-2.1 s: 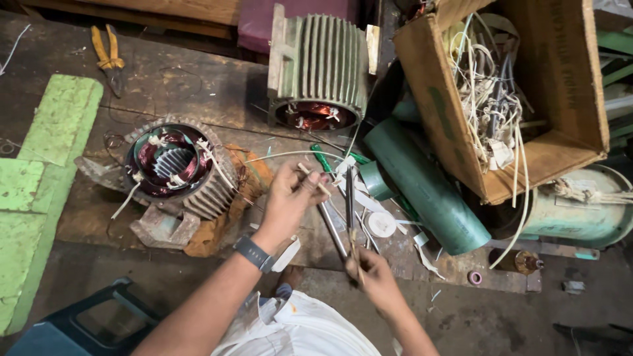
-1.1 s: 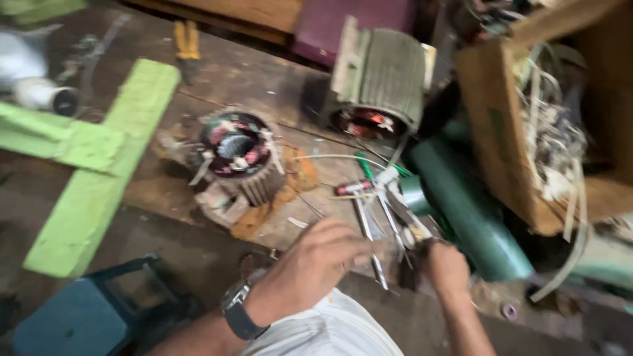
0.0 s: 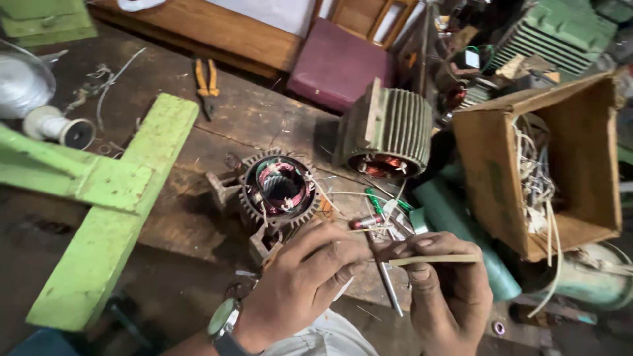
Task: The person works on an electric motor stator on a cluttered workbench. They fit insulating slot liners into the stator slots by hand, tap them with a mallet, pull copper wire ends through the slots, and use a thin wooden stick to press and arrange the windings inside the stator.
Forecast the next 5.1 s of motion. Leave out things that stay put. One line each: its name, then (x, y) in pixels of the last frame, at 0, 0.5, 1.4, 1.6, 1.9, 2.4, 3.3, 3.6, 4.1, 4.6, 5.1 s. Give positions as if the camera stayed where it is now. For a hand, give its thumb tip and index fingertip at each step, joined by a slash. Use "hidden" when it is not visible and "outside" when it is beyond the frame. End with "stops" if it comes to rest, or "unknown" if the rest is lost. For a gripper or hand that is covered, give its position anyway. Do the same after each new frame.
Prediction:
cream insulating sleeve: (435, 260) (413, 283) (276, 237) (277, 246) hidden hidden (269, 218) (270, 218) (251, 223) (243, 223) (243, 223)
flat dark knife blade: hidden hidden hidden hidden hidden hidden (451, 262) (453, 254) (431, 284) (419, 271) (229, 283)
thin copper wire lead: (377, 261) (358, 278) (324, 252) (337, 264) (325, 242) (326, 254) (329, 278) (298, 270) (254, 259) (217, 250) (220, 269)
left hand: (360, 270)/(364, 251) (346, 287)/(357, 266) (249, 232)/(262, 212) (248, 239)/(268, 219) (260, 221)/(273, 210) (259, 218)/(275, 207) (275, 264)/(288, 255) (259, 233)/(257, 231) (264, 254)/(252, 235) (219, 252)/(229, 259) (188, 311)/(192, 306)
right hand: (418, 261)/(425, 246) (399, 287)/(406, 274) (280, 241)/(284, 236) (268, 254)/(277, 236) (321, 274)/(328, 264) (389, 264)/(389, 255) (472, 270)/(476, 268) (459, 282)/(460, 266) (442, 300)/(442, 293) (423, 290)/(429, 288) (257, 302)/(258, 279)

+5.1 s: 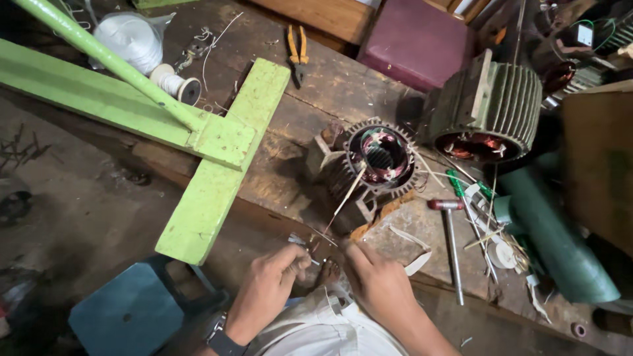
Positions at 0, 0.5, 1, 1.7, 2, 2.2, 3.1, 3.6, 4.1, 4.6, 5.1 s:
flat dark knife blade: (330, 242) (321, 241) (336, 227) (346, 216) (345, 216) (332, 235) (309, 242) (315, 238) (334, 187) (331, 226) (339, 221)
thin copper wire lead: (327, 227) (315, 224) (313, 214) (308, 223) (312, 218) (308, 223) (312, 225) (314, 224) (314, 229) (316, 228) (321, 223)
left hand: (299, 261)/(302, 257) (281, 259)/(291, 250) (282, 251)/(284, 249) (282, 250)/(286, 249) (280, 252)/(285, 251) (284, 253)/(285, 253) (279, 255)/(288, 251) (289, 260)/(288, 258) (279, 270)/(288, 260) (282, 267)/(285, 260) (298, 261)/(295, 258)
right hand: (357, 263)/(359, 242) (334, 254)/(340, 245) (337, 245)/(340, 233) (344, 247)/(346, 227) (339, 248)/(345, 225) (338, 247)/(343, 231) (334, 260)/(332, 237) (334, 263)/(329, 237) (335, 205)/(349, 196) (334, 255)/(335, 241) (338, 249)/(342, 238)

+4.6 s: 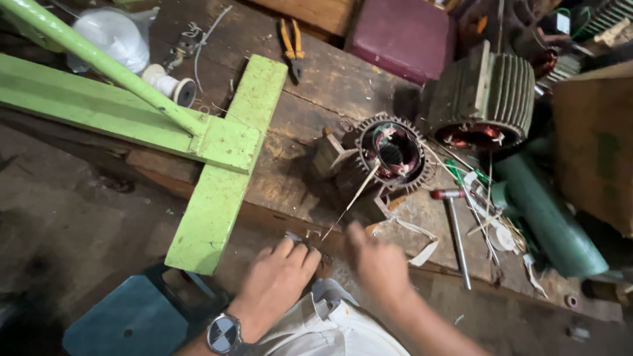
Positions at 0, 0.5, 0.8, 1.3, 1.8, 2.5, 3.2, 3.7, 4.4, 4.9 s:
flat dark knife blade: (344, 223) (354, 218) (344, 207) (345, 214) (321, 234) (333, 230) (318, 235) (325, 233) (343, 222) (327, 223)
thin copper wire lead: (333, 226) (335, 221) (326, 218) (323, 217) (328, 216) (329, 217) (328, 217) (328, 215) (333, 221) (327, 211)
left hand: (302, 269)/(305, 261) (316, 261)/(312, 258) (289, 255)/(301, 238) (294, 255)/(304, 238) (286, 253)/(301, 237) (294, 254)/(305, 236) (291, 252)/(309, 234) (294, 254)/(307, 238) (314, 250)/(314, 244) (286, 247)/(304, 227)
right hand: (349, 252)/(350, 238) (355, 246)/(358, 234) (349, 248)/(349, 233) (351, 252)/(347, 234) (347, 250)/(350, 230) (346, 253)/(345, 233) (352, 244)/(350, 229) (340, 252)/(339, 234) (345, 245)/(348, 231) (343, 244)/(343, 223)

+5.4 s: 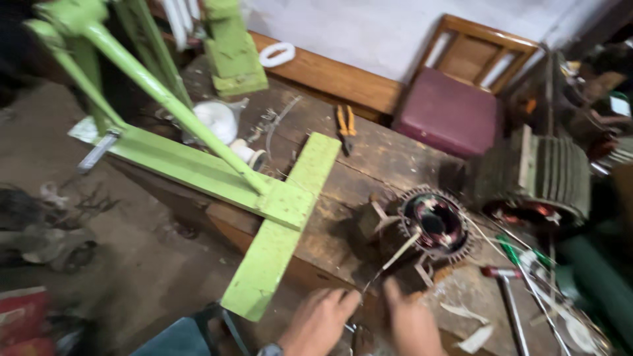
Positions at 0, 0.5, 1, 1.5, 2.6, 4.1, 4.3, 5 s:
flat dark knife blade: (381, 282) (383, 269) (376, 285) (377, 286) (391, 274) (403, 279) (379, 300) (386, 327)
left hand: (341, 306)/(352, 293) (350, 306)/(349, 298) (333, 300)/(347, 287) (338, 307)/(351, 299) (341, 308)/(346, 302) (359, 318)/(363, 307) (351, 322)/(363, 308) (362, 313)/(363, 311)
right hand: (383, 310)/(381, 287) (382, 297)/(388, 277) (390, 297)/(390, 276) (377, 319)/(387, 287) (383, 321)/(389, 297) (406, 308)/(407, 300) (401, 312)/(402, 302) (395, 344)/(404, 339)

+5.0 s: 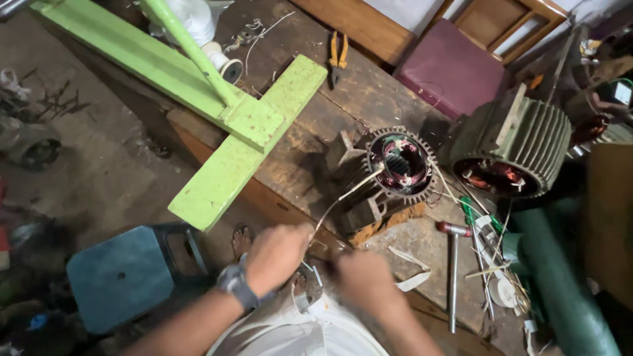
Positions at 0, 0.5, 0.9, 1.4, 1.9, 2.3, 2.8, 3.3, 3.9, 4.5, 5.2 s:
flat dark knife blade: (331, 257) (347, 201) (318, 237) (390, 237) (324, 224) (342, 213) (348, 218) (323, 225) (348, 215) (345, 203) (314, 234)
left hand: (308, 237)/(310, 236) (291, 232)/(306, 223) (300, 234)/(307, 224) (347, 211)/(357, 206) (306, 239)/(305, 232) (306, 243)/(300, 236) (306, 239)/(305, 235) (288, 235)/(294, 226) (308, 236)/(311, 232) (284, 232)/(303, 216) (302, 239)/(303, 236)
right hand: (336, 273)/(346, 271) (341, 235)/(348, 225) (329, 251)/(336, 236) (385, 256)/(390, 261) (344, 249)/(348, 230) (336, 248)/(343, 233) (347, 246)/(350, 229) (336, 246)/(334, 222) (345, 239)/(347, 228) (341, 239)/(344, 219) (332, 250)/(332, 234)

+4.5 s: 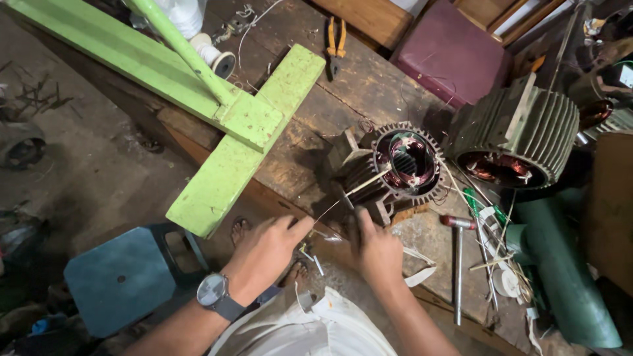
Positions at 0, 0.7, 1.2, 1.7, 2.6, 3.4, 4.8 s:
flat dark knife blade: (349, 203) (319, 235) (347, 199) (347, 204) (335, 214) (332, 224) (330, 223)
left hand: (289, 238)/(308, 221) (308, 244)/(309, 241) (291, 236)/(309, 222) (290, 236)/(305, 224) (288, 233)/(307, 221) (296, 240)/(305, 230) (292, 235)/(300, 226)
right hand: (347, 240)/(349, 219) (338, 251)/(337, 235) (338, 231)/(344, 220) (338, 239)/(340, 223) (347, 242)/(347, 221) (336, 247)/(335, 234) (343, 255)/(337, 228)

